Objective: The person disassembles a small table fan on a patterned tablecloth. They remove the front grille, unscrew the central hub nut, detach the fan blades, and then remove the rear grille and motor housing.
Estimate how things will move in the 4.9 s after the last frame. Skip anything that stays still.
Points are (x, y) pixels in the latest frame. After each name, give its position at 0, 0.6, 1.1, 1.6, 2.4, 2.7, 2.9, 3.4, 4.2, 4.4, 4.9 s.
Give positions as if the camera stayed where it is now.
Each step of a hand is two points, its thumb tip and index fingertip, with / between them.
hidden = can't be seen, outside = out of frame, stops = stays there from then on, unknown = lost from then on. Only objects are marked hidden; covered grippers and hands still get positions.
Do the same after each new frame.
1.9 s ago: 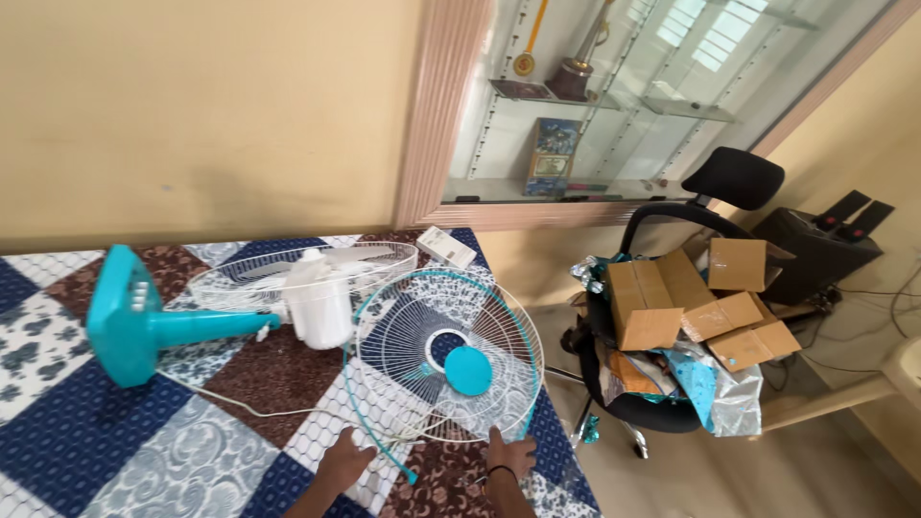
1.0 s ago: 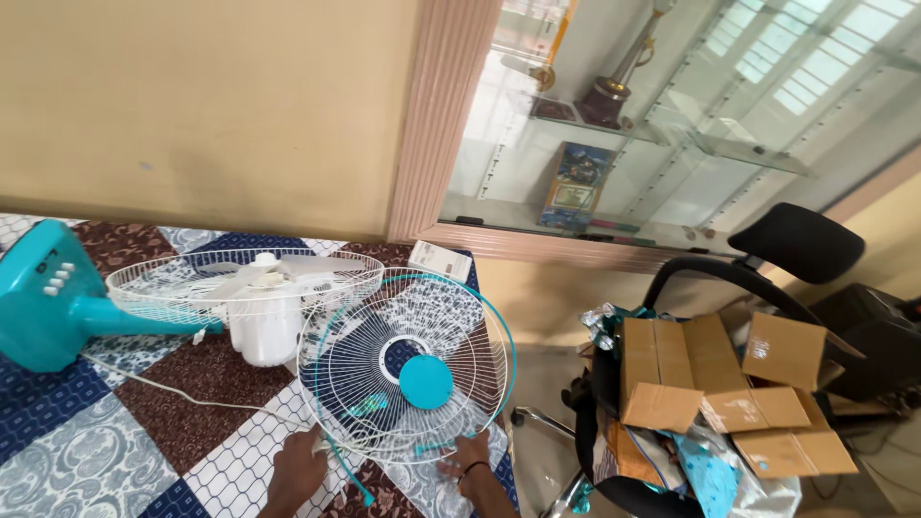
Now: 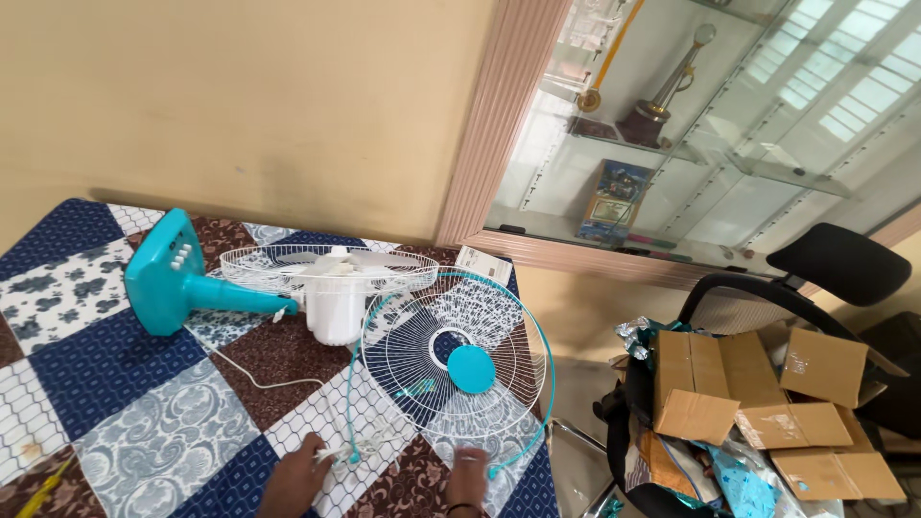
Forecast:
white power cord bundle: (363, 449) (356, 451) (331, 457) (325, 456) (180, 430) (186, 457) (193, 464) (196, 455) stops
teal table fan with rear grille: (266, 299) (266, 299) (266, 299) (266, 299) (266, 299) (266, 299) (266, 299) (266, 299) (254, 301) (251, 306) (251, 317)
left hand: (331, 460)/(321, 451) (337, 457)/(326, 450) (301, 450)/(293, 446) (284, 447)/(282, 434) (115, 427)/(122, 418) (128, 437)/(133, 427) (142, 453)/(148, 440) (138, 358)/(114, 340) (144, 307)/(125, 309) (140, 318)/(113, 334) (148, 342)/(113, 361)
right hand: (456, 440)/(467, 444) (399, 443)/(400, 440) (418, 466)/(422, 460) (434, 461)/(434, 459) (325, 417)/(331, 406) (312, 419)/(315, 413) (316, 415)/(317, 409) (366, 312)/(375, 321) (376, 296)/(381, 304) (363, 322)/(358, 329) (348, 402)/(379, 388)

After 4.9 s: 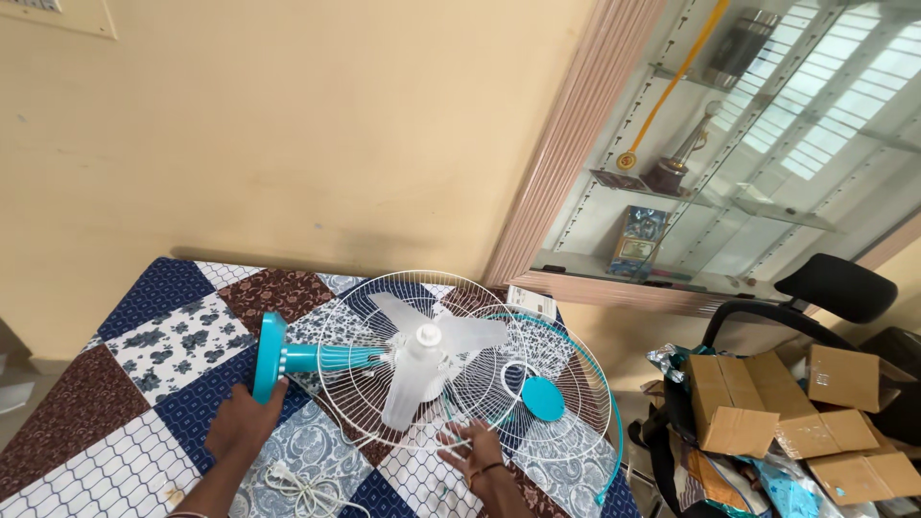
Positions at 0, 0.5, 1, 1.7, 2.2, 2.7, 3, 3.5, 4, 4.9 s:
teal table fan with rear grille: (360, 358) (345, 372) (337, 387) (335, 413) (333, 427) (328, 438) (324, 451) (341, 448) (330, 453) (325, 455)
translucent three-blade fan rotor: (426, 342) (426, 342) (426, 342) (426, 342) (426, 342) (426, 342) (426, 342) (426, 342) (426, 342) (413, 457)
white round hub nut: (427, 335) (427, 335) (427, 335) (427, 335) (427, 335) (427, 335) (427, 335) (427, 335) (427, 335) (411, 466)
left hand: (285, 383)/(247, 403) (259, 416)/(229, 430) (242, 440)/(212, 443) (234, 479)/(194, 491) outside/(219, 504) outside outside outside/(391, 510) outside/(391, 505) (429, 489)/(406, 475)
right hand: (459, 432)/(475, 419) (444, 472)/(460, 448) (444, 505)/(461, 472) outside/(482, 499) outside/(483, 513) outside outside outside outside (453, 461)/(450, 420)

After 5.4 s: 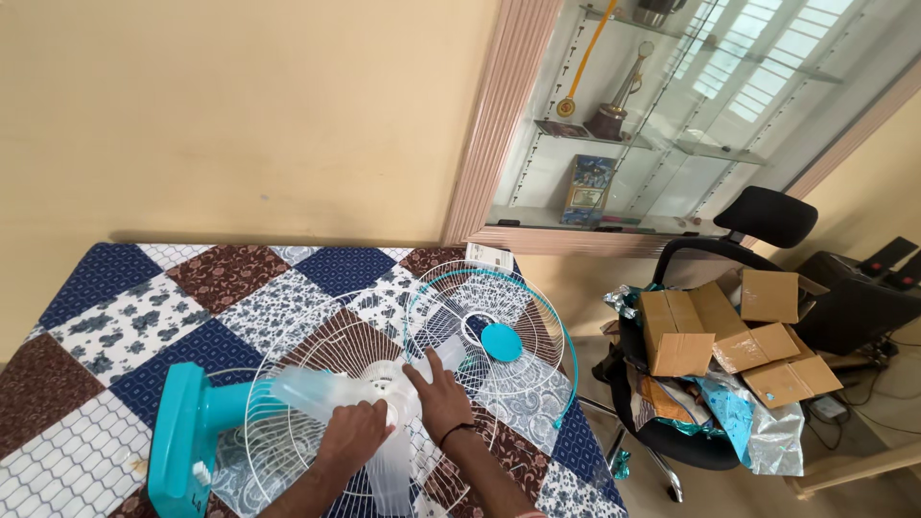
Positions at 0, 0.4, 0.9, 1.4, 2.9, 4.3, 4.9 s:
left hand: (394, 427)/(373, 417) (394, 432)/(368, 420) (396, 426)/(371, 426) (397, 427)/(373, 431) (399, 420)/(372, 432) (396, 411)/(378, 449) (365, 410)/(402, 428)
right hand: (432, 395)/(406, 365) (429, 396)/(416, 375) (430, 412)/(418, 377) (431, 400)/(419, 379) (437, 400)/(431, 385) (433, 412)/(438, 405) (436, 412)/(438, 406)

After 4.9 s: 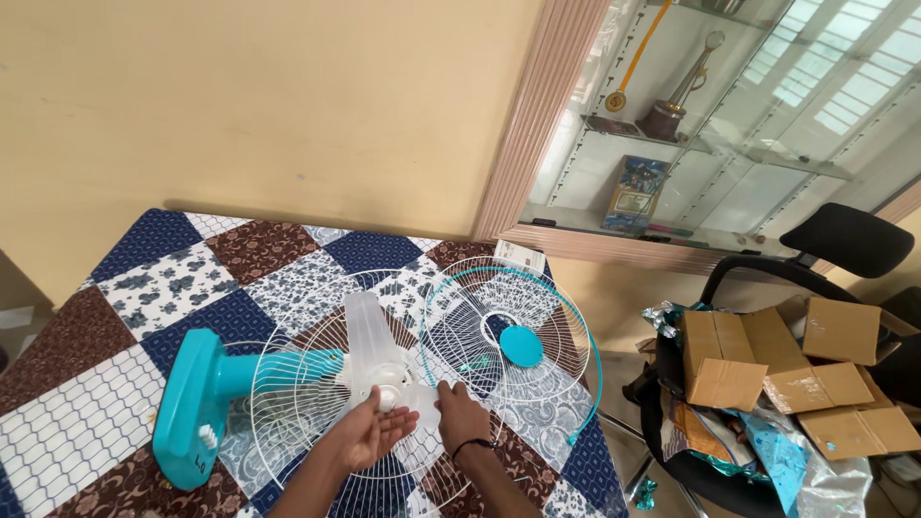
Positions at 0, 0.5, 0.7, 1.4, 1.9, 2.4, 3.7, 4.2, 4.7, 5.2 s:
left hand: (371, 390)/(406, 413) (376, 377)/(347, 411) (362, 357)/(346, 366) (365, 366)/(364, 382) (363, 366)/(364, 391) (362, 368)/(367, 393) (354, 387)/(356, 410) (351, 393)/(345, 410) (352, 394)/(327, 407) (358, 397)/(363, 351)
right hand: (440, 402)/(443, 396) (428, 407)/(444, 391) (393, 410)/(413, 390) (373, 406)/(399, 403) (376, 400)/(398, 409) (381, 391)/(400, 411) (374, 402)/(396, 396) (380, 386)/(394, 411) (381, 396)/(403, 375) (385, 408)/(403, 397)

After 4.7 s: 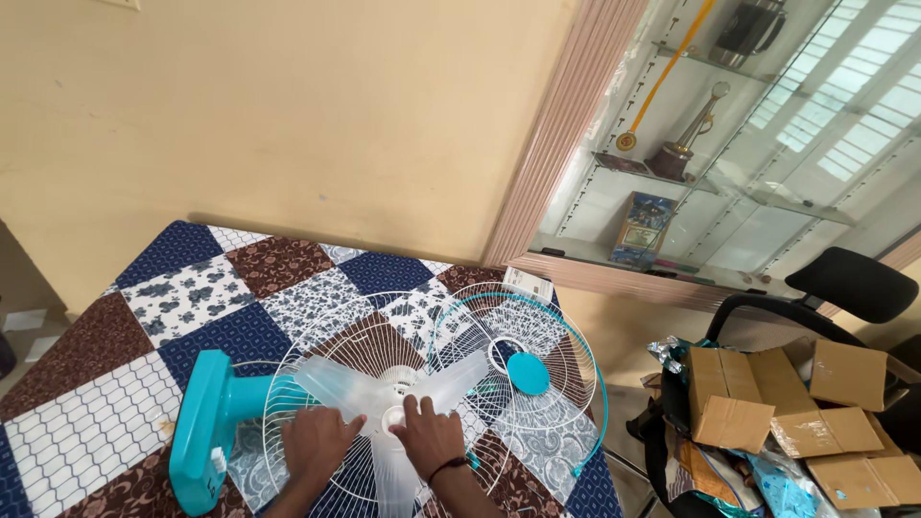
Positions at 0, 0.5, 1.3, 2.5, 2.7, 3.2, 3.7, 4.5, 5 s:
left hand: (362, 422)/(336, 435) (368, 426)/(374, 379) (352, 458)/(350, 412) (367, 436)/(367, 404) (364, 436)/(367, 403) (382, 402)/(374, 390) (373, 412)/(368, 408) stops
right hand: (391, 427)/(413, 405) (393, 438)/(412, 428) (390, 420)/(405, 447) (384, 428)/(406, 428) (397, 426)/(415, 421) (401, 442)/(392, 424) (389, 426)/(408, 425) (402, 446)/(392, 425) (385, 424)/(406, 419)

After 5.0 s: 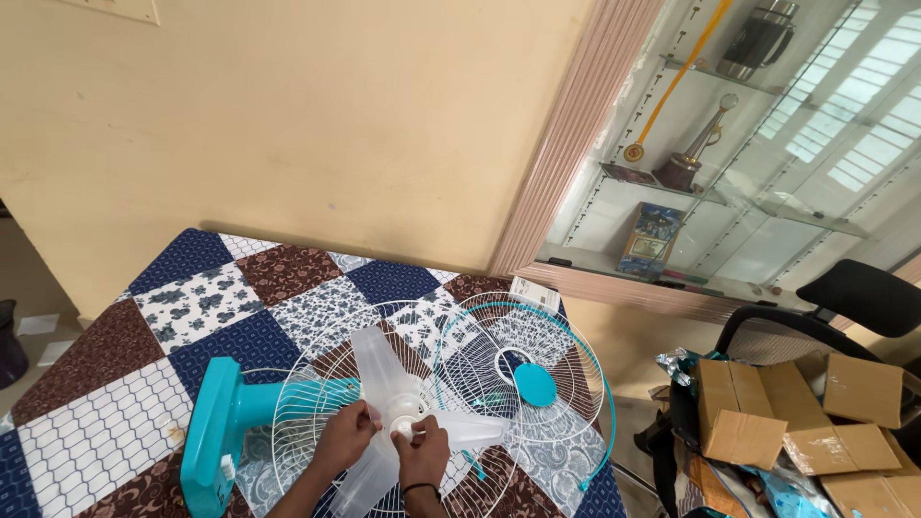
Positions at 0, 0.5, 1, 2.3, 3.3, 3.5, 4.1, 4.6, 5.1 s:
left hand: (380, 423)/(375, 420) (376, 422)/(376, 417) (380, 427)/(374, 423) (370, 418)/(355, 415) (366, 429)/(347, 438) (368, 431)/(346, 440) (369, 435)/(350, 444) (364, 429)/(354, 433) (367, 436)/(354, 436)
right hand: (392, 436)/(414, 431) (404, 465)/(394, 453) (406, 451)/(398, 427) (407, 453)/(393, 438) (403, 465)/(395, 448) (404, 455)/(400, 436) (395, 440)/(415, 432) (400, 466)/(389, 450) (409, 452)/(395, 430)

